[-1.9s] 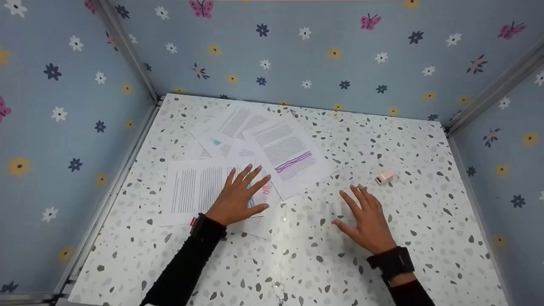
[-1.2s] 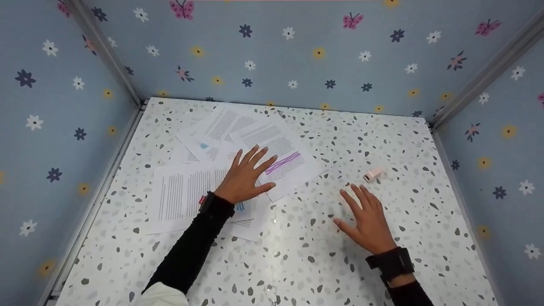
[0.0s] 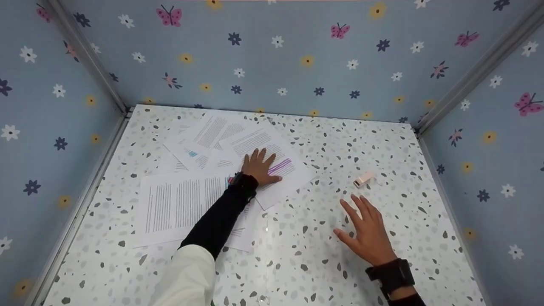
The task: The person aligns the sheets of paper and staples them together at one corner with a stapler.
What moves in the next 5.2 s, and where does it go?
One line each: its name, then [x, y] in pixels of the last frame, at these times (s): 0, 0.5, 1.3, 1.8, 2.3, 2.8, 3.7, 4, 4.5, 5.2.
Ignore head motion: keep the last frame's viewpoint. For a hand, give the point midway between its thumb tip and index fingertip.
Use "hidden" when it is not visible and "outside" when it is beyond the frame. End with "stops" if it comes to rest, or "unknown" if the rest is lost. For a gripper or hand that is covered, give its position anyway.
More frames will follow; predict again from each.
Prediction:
printed sheet with purple highlight: [265, 162] [266, 163] [272, 163] [276, 164] stops
left hand: [272, 161] [271, 163] [273, 168] [284, 171] [286, 174] [285, 174] [230, 141] [233, 141] stops

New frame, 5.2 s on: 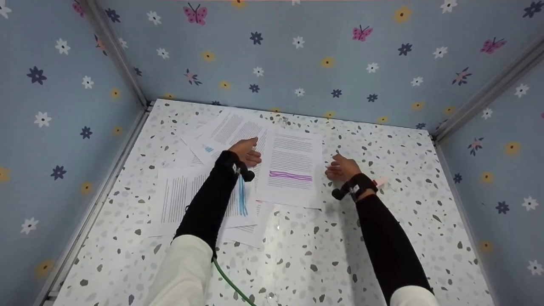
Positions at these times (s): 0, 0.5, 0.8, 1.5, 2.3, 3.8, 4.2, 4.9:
printed sheet with purple highlight: [292, 166] [292, 166] [292, 165] [294, 167] [300, 163] [326, 195] [326, 196] [323, 201]
left hand: [251, 138] [252, 140] [254, 141] [267, 149] [268, 148] [291, 182] [290, 185] [284, 195]
right hand: [328, 156] [324, 156] [320, 156] [310, 160] [315, 158] [343, 187] [343, 189] [347, 197]

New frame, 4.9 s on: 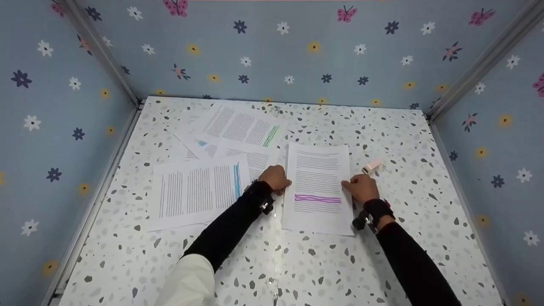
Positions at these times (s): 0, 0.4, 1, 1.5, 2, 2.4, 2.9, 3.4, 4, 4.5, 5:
printed sheet with blue highlight: [199, 190] [199, 190] [199, 190] [199, 190] [199, 190] [199, 190] [201, 191] [201, 190] [217, 184] [221, 183] [233, 182]
left hand: [279, 183] [280, 182] [280, 183] [281, 183] [281, 184] [267, 160] [225, 176] [221, 185] [236, 174] [239, 172] [248, 159]
right hand: [342, 181] [340, 182] [341, 179] [341, 179] [341, 180] [341, 178] [336, 176] [327, 182] stops

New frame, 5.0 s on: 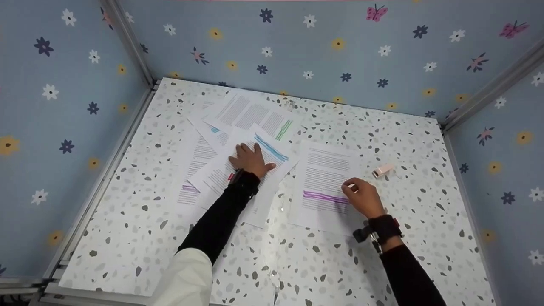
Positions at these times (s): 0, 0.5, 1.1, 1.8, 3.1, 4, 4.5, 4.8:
printed sheet with blue highlight: [242, 172] [242, 171] [251, 169] [254, 169] [253, 169] [258, 169] stops
left hand: [259, 151] [259, 157] [256, 168] [243, 146] [208, 144] [216, 144] [233, 153] [232, 157]
right hand: [337, 183] [342, 181] [345, 175] [344, 171] [296, 155] [288, 158] [277, 158] [279, 161]

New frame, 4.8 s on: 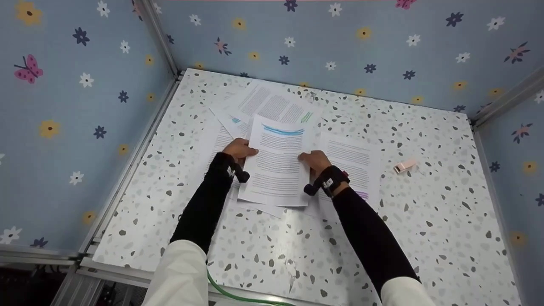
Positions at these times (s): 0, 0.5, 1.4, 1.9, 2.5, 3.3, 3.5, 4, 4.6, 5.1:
printed sheet with blue highlight: [277, 160] [284, 154] [325, 150] [346, 158] [354, 168] [350, 175] stops
left hand: [252, 147] [257, 140] [291, 135] [313, 142] [320, 154] [316, 159] [314, 161] [313, 163] stops
right hand: [299, 152] [306, 147] [344, 146] [366, 155] [374, 166] [370, 170] [368, 171] [369, 174] stops

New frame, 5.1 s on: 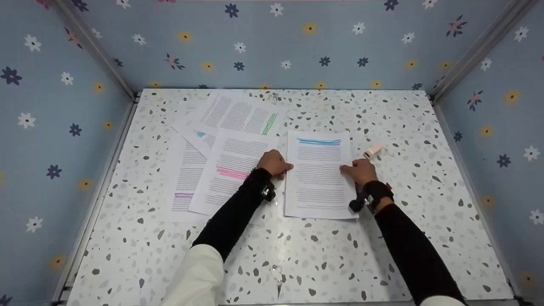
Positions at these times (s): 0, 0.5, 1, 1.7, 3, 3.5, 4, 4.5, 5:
printed sheet with pink highlight: [235, 172] [235, 172] [235, 172] [235, 172] [235, 172] [235, 172] [235, 172] [230, 183] hidden
left hand: [283, 166] [283, 165] [283, 166] [282, 165] [283, 165] [282, 165] [276, 158] [245, 172] unknown

